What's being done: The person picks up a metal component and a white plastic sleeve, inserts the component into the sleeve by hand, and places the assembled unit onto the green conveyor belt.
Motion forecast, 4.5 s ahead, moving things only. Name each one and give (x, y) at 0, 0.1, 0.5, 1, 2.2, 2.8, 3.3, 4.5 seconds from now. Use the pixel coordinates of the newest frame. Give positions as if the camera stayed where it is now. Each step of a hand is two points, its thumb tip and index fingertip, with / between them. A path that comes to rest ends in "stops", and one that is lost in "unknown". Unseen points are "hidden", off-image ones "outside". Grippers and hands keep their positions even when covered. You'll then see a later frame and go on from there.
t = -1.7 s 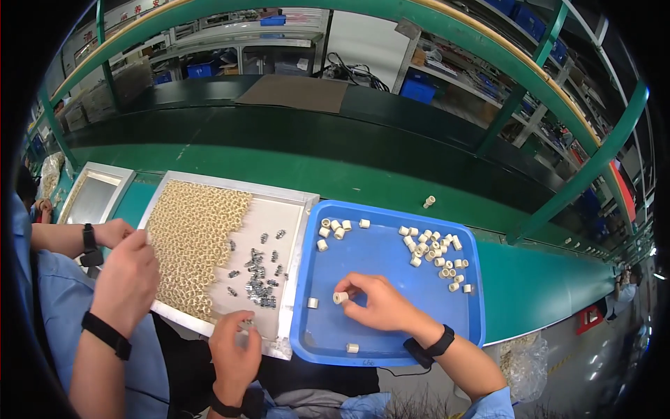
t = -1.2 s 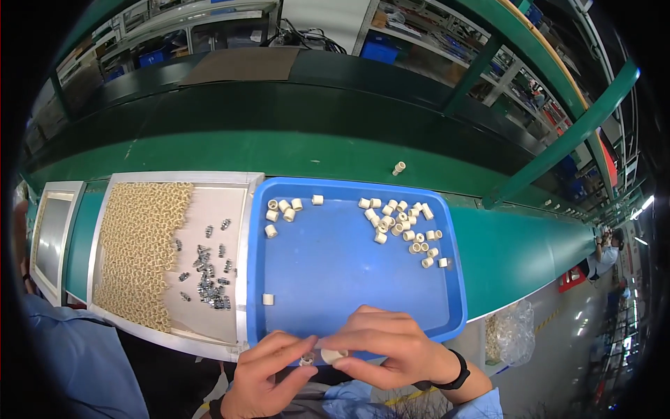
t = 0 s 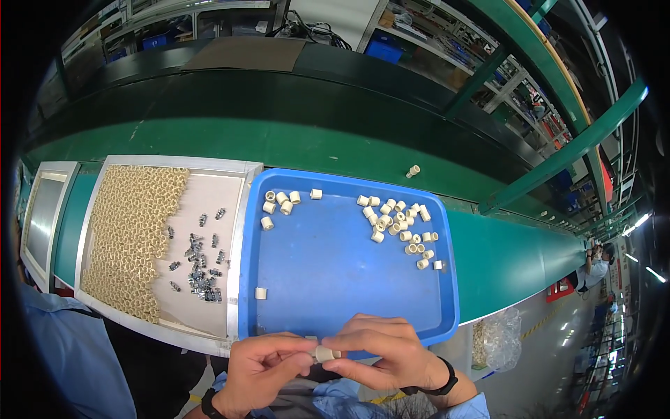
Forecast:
white plastic sleeve: (327, 354) (326, 350) (332, 347) (321, 331) (352, 161) (357, 155) (432, 164) (432, 164)
white plastic sleeve: hidden hidden hidden hidden hidden hidden (375, 289) (331, 357)
small metal component: (313, 356) (312, 352) (316, 352) hidden (349, 167) (354, 161) (428, 170) (428, 170)
left hand: (304, 362)/(310, 339) (305, 361)/(311, 337) (315, 362)/(317, 333) (313, 342)/(313, 320) (342, 175)/(341, 167) (351, 163)/(347, 150) (217, 297)/(214, 285) (318, 367)/(312, 351)
right hand: (328, 368)/(323, 344) (327, 363)/(324, 341) (331, 358)/(328, 334) (320, 344)/(320, 318) (386, 236)/(383, 230) (390, 248)/(391, 243) (379, 294)/(379, 290) (342, 363)/(331, 351)

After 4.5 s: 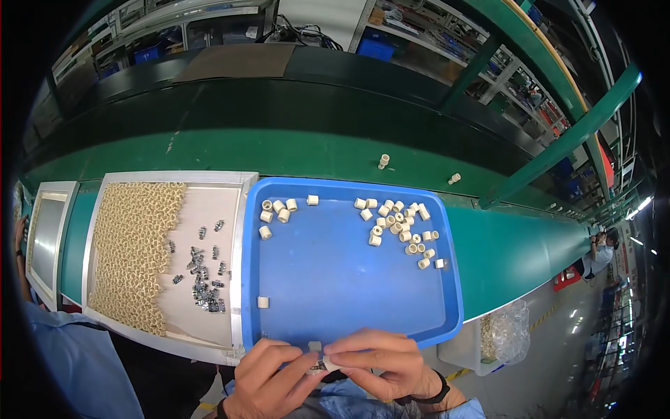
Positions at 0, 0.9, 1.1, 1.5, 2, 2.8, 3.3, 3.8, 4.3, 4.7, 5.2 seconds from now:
white plastic sleeve: (331, 362) (327, 356) (330, 345) (355, 277) (339, 155) (368, 161) stops
white plastic sleeve: (375, 240) (375, 240) (375, 240) hidden hidden hidden (378, 282) (377, 278) (376, 277) (373, 280) (305, 368)
small metal component: (316, 366) (315, 360) (325, 329) (340, 275) (335, 160) (364, 168) stops
small metal component: hidden hidden hidden hidden hidden hidden hidden hidden (173, 314) (197, 333) (297, 371)
left hand: (321, 372)/(313, 356) (313, 371)/(315, 353) (316, 359)/(317, 342) (329, 291)/(325, 279) (327, 168)/(322, 162) (371, 266)/(367, 253) (217, 348)/(210, 344) (213, 343)/(188, 325) (204, 333)/(182, 317) (205, 341)/(197, 329) (289, 379)/(284, 360)
right hand: (343, 368)/(331, 357) (338, 369)/(324, 361) (341, 362)/(327, 350) (380, 286)/(365, 261) (378, 252)/(373, 245) (390, 269)/(387, 262) (380, 284)/(381, 277) (376, 282)/(380, 274) (374, 283)/(378, 276) (372, 285)/(372, 278) (321, 379)/(303, 359)

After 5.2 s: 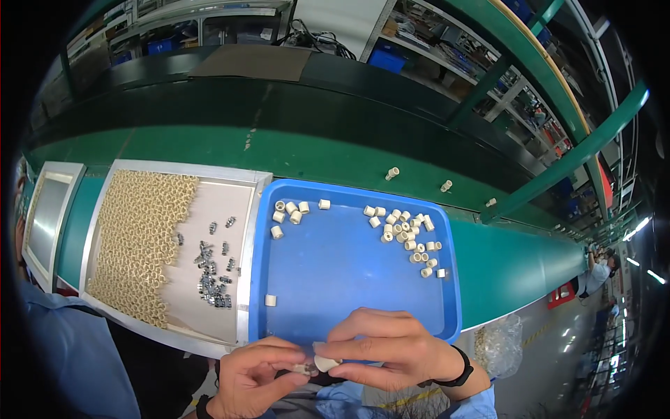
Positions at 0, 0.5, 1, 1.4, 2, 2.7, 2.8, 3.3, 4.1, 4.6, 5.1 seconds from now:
white plastic sleeve: (326, 362) (309, 367) (310, 384) (323, 365) (348, 343) (412, 332) (415, 330) (416, 291) (349, 164) (363, 166) (404, 171)
small metal component: (305, 369) (314, 370) (323, 381) (324, 364) (337, 342) hidden hidden hidden (346, 170) (359, 172) (397, 179)
left hand: (296, 377)/(293, 357) (308, 381)/(314, 359) (315, 382)/(324, 367) (315, 363)/(325, 349) (325, 355)/(328, 337) (361, 349)/(372, 336) (363, 346)/(373, 335) (368, 309)/(380, 291) (339, 175)/(336, 170) (378, 182)/(376, 155) (266, 325)/(257, 320)
right hand: (333, 376)/(318, 355) (347, 377)/(335, 372) (359, 386)/(342, 378) (347, 371)/(329, 363) (346, 356)/(337, 345) (384, 343)/(385, 332) (387, 342)/(390, 332) (390, 307)/(397, 292) (385, 254)/(378, 239) (380, 254)/(380, 242) (378, 274)/(376, 265)

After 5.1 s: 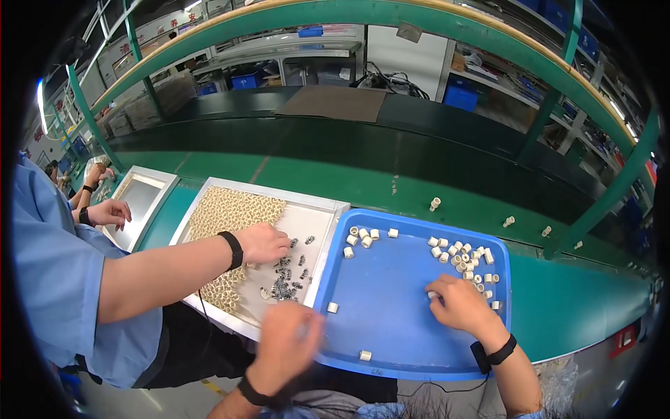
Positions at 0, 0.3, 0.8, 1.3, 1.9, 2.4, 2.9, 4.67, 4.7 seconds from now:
white plastic sleeve: (431, 294) (402, 318) (383, 333) (348, 345) (354, 362) (362, 355) (360, 349) (405, 197) (404, 196)
small metal component: (265, 294) (265, 294) (286, 317) (317, 347) (345, 366) (353, 355) (353, 346) (402, 199) (402, 199)
left hand: (323, 325)/(316, 319) (270, 300)/(258, 304) (266, 296)/(257, 297) (309, 347)/(318, 338) (332, 367)/(345, 357) (347, 368)/(356, 347) (356, 357)/(365, 337) (399, 207)/(399, 200) (400, 205)/(399, 197)
right hand: (434, 301)/(434, 292) (405, 321)/(406, 311) (388, 335)/(379, 324) (352, 360)/(348, 342) (366, 378)/(357, 360) (362, 369)/(364, 351) (372, 363)/(368, 345) (426, 303)/(429, 289) (422, 305)/(425, 290)

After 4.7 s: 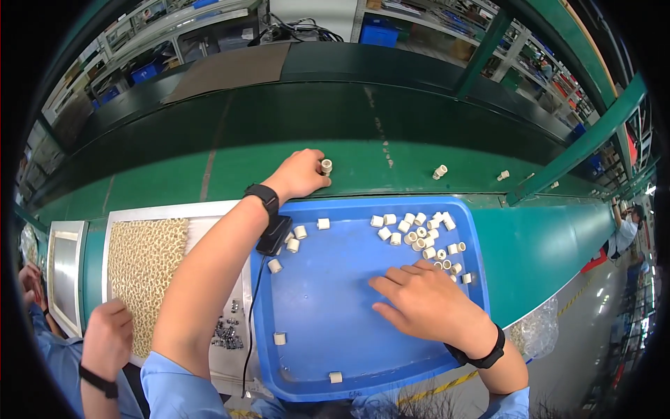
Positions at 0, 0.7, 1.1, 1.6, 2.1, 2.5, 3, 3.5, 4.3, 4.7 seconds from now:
white plastic sleeve: (327, 164) (426, 171) stops
white plastic sleeve: (280, 338) hidden hidden (326, 341) (328, 341) (329, 340) (326, 404) outside (306, 306) (309, 158)
small metal component: (323, 172) (429, 180) stops
small metal component: hidden hidden hidden hidden (183, 283) (187, 292) (294, 401) (324, 414) (307, 222) (306, 164)
left hand: (323, 178)/(321, 167) (326, 398)/(324, 394) (214, 352)/(210, 343) (220, 349)/(217, 341) (204, 292)/(198, 276) (201, 288)/(194, 275) (304, 401)/(284, 391) (326, 416)/(315, 412) (304, 313)/(301, 300) (307, 173)/(303, 168)
right hand: (381, 307)/(380, 288) (300, 338)/(293, 330) (323, 337)/(324, 331) (338, 339)/(334, 331) (340, 338)/(334, 331) (336, 339)/(331, 332) (342, 404)/(328, 389) outside (346, 369)/(335, 345) (321, 385)/(315, 373)

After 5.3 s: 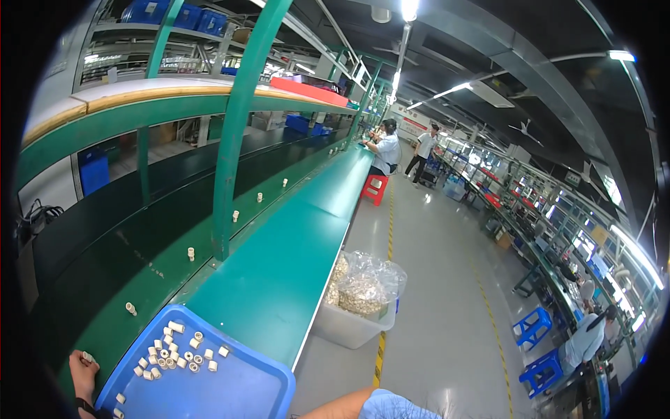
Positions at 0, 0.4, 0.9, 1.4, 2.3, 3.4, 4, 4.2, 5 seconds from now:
white plastic sleeve: hidden hidden hidden outside outside outside outside outside (89, 358)
small metal component: (104, 342) (114, 330) (128, 316) stops
small metal component: hidden hidden hidden hidden hidden outside outside outside (91, 364)
left hand: (91, 361)/(82, 351) (96, 412)/(85, 397) unknown
right hand: outside outside outside outside outside outside outside (212, 411)/(189, 396) (211, 378)/(210, 373)

